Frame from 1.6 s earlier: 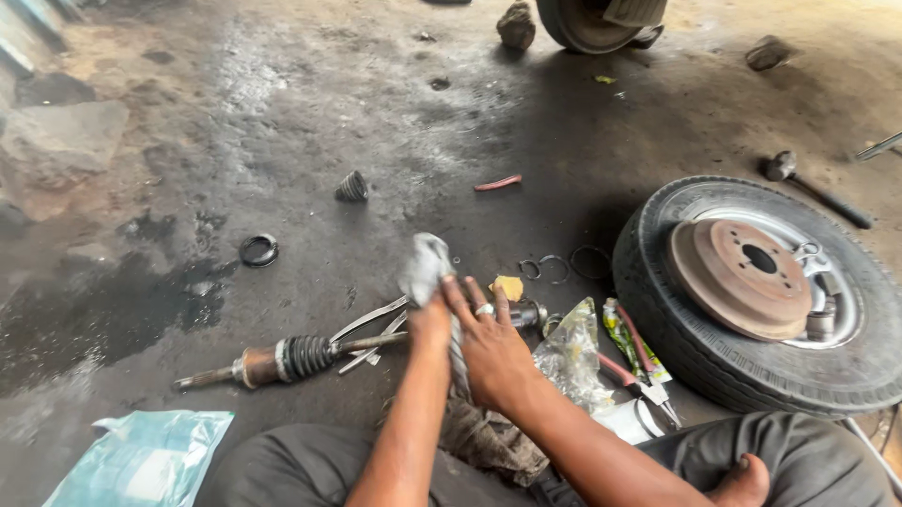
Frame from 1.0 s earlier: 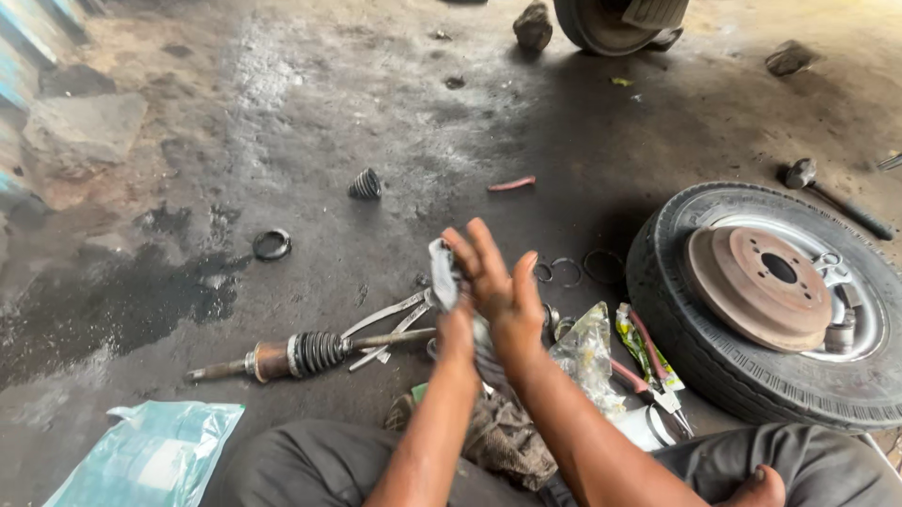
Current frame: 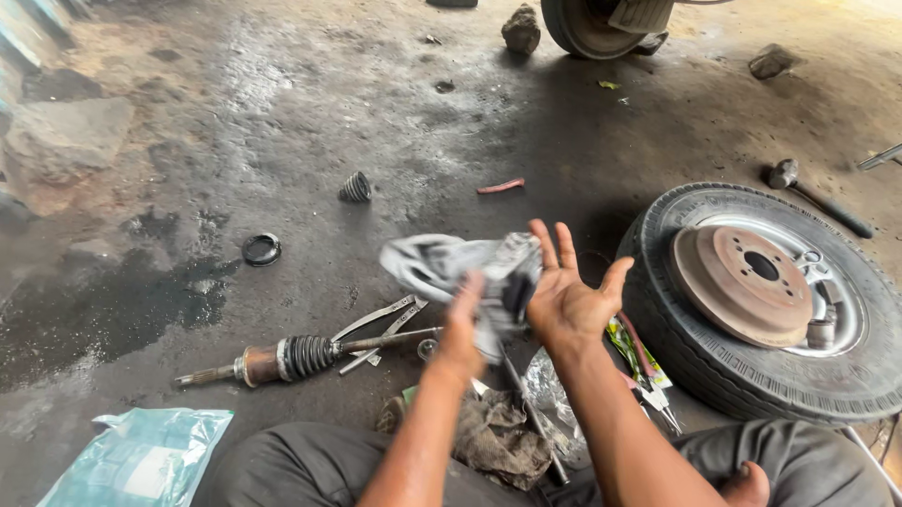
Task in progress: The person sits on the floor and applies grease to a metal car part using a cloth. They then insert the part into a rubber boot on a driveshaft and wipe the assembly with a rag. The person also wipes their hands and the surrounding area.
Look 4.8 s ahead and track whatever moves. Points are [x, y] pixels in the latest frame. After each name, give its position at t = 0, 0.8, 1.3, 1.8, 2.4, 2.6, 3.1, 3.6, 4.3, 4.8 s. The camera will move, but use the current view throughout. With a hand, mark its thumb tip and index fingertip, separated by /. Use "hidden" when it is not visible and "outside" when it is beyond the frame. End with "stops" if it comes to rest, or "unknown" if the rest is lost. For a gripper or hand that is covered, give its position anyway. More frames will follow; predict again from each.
grey checked cloth: [465, 275] [515, 289] [484, 322] [500, 285] [479, 337] [453, 307] [467, 309] [508, 292] [574, 282] [551, 374]
left hand: [474, 270]/[500, 275] [530, 328]/[553, 327] [415, 285]/[497, 245] [418, 279]/[486, 244] [415, 282]/[465, 262] [456, 286]/[514, 273] [459, 286]/[500, 275] [503, 303]/[497, 250] [478, 287]/[499, 273] [528, 333]/[557, 322]
right hand: [629, 264]/[550, 237] [562, 294]/[566, 297] [495, 319]/[505, 291] [503, 316]/[513, 281] [462, 338]/[456, 306] [466, 303]/[484, 253] [458, 324]/[483, 269] [497, 292]/[484, 283] [647, 191]/[622, 218] [619, 195]/[639, 183]

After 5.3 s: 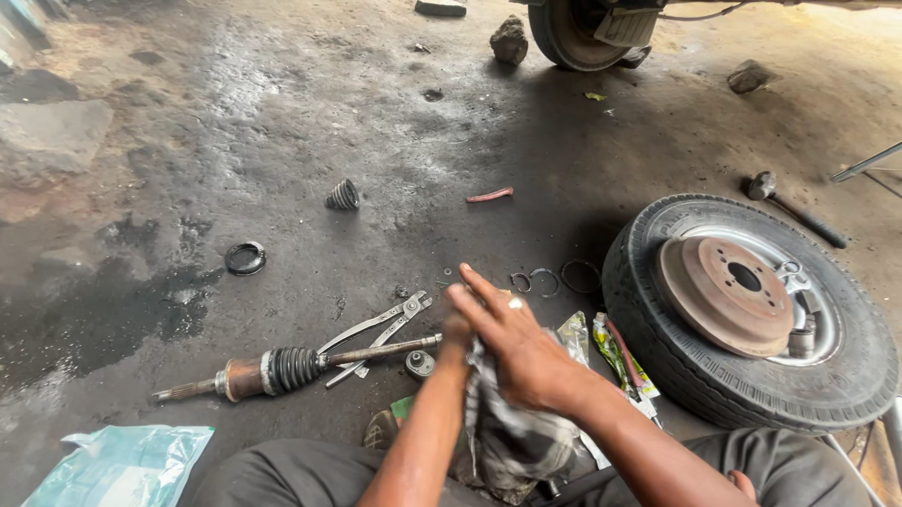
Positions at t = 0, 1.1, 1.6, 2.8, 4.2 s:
grey checked cloth: [510, 422] [468, 324] [434, 325] [508, 302] [423, 378]
driveshaft with rubber boots: [347, 356] [347, 356] [347, 356] [347, 356] [365, 349]
left hand: [480, 296]/[485, 279] [475, 290]/[478, 282] [528, 284]/[509, 261] [506, 303]/[536, 304] [310, 380]/[319, 342]
right hand: [497, 358]/[463, 284] [650, 279]/[550, 230] [618, 291]/[483, 259] [564, 258]/[569, 247] [433, 353]/[423, 349]

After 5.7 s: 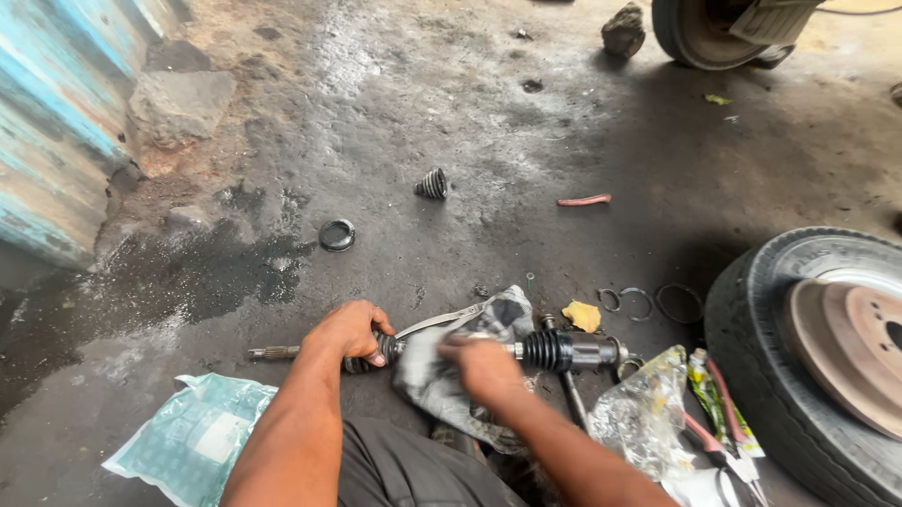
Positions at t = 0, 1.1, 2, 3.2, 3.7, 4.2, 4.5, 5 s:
grey checked cloth: [451, 369] [689, 398] [692, 404] [640, 367] [655, 415] [628, 392] [632, 384] [643, 416]
driveshaft with rubber boots: [434, 351] [443, 377] [436, 361] [434, 352] stops
left hand: [379, 366]/[390, 333] [546, 413]/[547, 336] [538, 374]/[541, 335] [544, 369]/[533, 328] [544, 371]/[538, 333] [521, 365]/[533, 334] [521, 366]/[535, 328] [537, 374]/[536, 331]
right hand: [457, 361]/[443, 348] [580, 375]/[586, 341] [605, 368]/[598, 346] [550, 312]/[554, 299] [564, 393]/[570, 375] [536, 326]/[547, 304] [541, 341]/[547, 329] [562, 364]/[568, 347]

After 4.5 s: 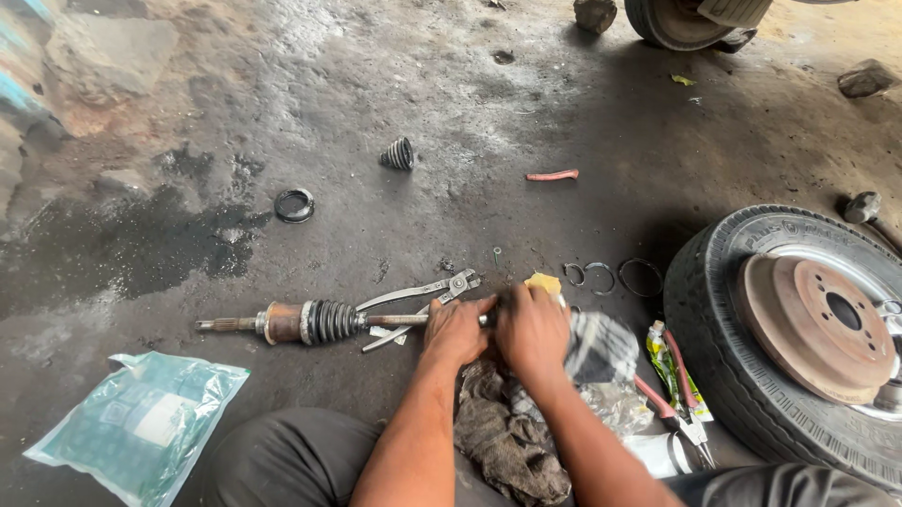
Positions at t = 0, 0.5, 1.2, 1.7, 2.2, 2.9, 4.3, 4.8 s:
grey checked cloth: [592, 349] [603, 379] [593, 356] [593, 358] [574, 397] [568, 392] [604, 395] [597, 406]
driveshaft with rubber boots: [392, 320] [394, 323] [390, 318] [392, 322] [392, 323] [395, 319] [398, 341] [398, 341]
left hand: [485, 336]/[498, 298] [500, 343]/[499, 301] [483, 337]/[502, 299] [485, 336]/[498, 299] [489, 337]/[498, 299] [492, 333]/[498, 296] [591, 387]/[590, 310] [601, 415]/[585, 362]
right hand: [505, 310]/[511, 298] [526, 332]/[532, 315] [510, 305]/[510, 294] [511, 293]/[513, 283] [506, 334]/[508, 323] [505, 336]/[505, 338] [647, 357]/[603, 343] [640, 354]/[608, 353]

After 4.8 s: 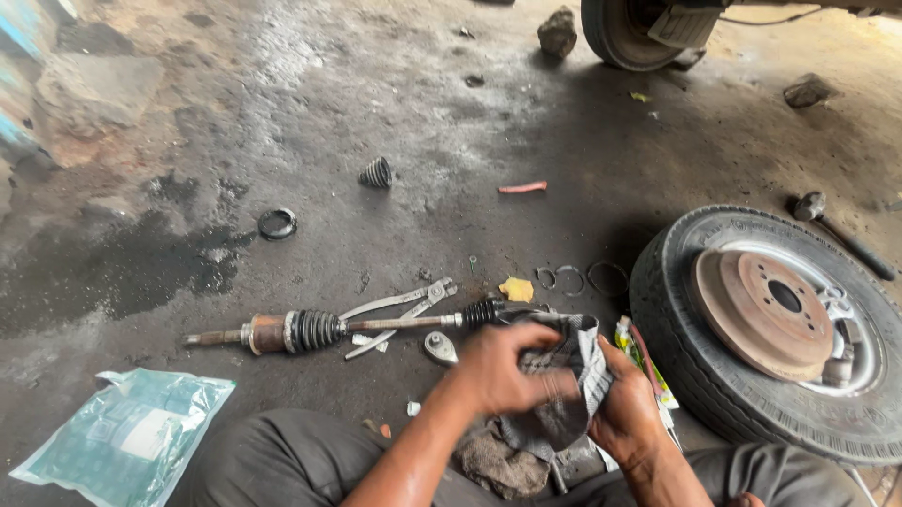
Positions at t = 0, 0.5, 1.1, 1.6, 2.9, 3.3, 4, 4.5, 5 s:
grey checked cloth: [561, 383] [552, 374] [650, 340] [587, 369] [587, 354] [552, 352] [577, 364] [565, 360] [521, 362]
driveshaft with rubber boots: [372, 325] [372, 325] [372, 325] [374, 318] [373, 318] [372, 318] [375, 307] stops
small green packet: hidden hidden [461, 288] [428, 383] stops
left hand: [563, 389]/[549, 344] [499, 312]/[485, 299] [460, 276]/[462, 283] [463, 335]/[468, 282] [466, 334]/[472, 299] [469, 334]/[469, 303] [471, 309]/[471, 273] [478, 312]/[475, 265] [467, 305]/[474, 267]
right hand: [599, 335]/[570, 335] [603, 335]/[576, 335] [814, 322]/[797, 313] [571, 332]/[556, 305] [495, 331]/[500, 301] [506, 320]/[510, 312] [614, 333]/[603, 320] [506, 292]/[477, 283] [513, 302]/[507, 308]

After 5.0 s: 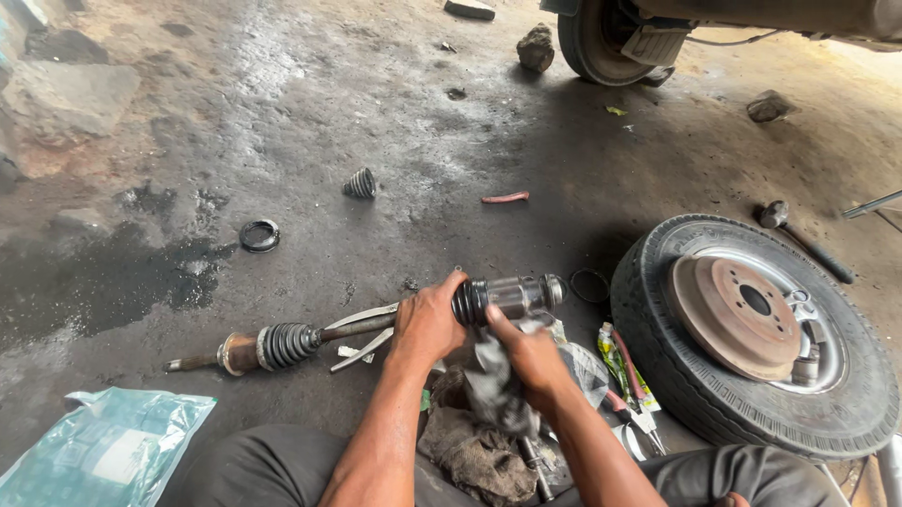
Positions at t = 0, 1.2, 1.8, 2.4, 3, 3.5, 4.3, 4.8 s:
grey checked cloth: [514, 373] [521, 329] [658, 306] [568, 363] [561, 355] [550, 369] [546, 256] [553, 350]
left hand: [458, 318]/[464, 279] [483, 319]/[467, 279] [465, 325]/[466, 277] [464, 313]/[466, 272] stops
right hand: [505, 314]/[499, 319] [550, 309]/[530, 278] [682, 271]/[675, 277] [539, 324]/[518, 329] [497, 352]/[499, 327] [499, 309]/[486, 294] [487, 269]/[513, 246] [595, 317]/[581, 325]

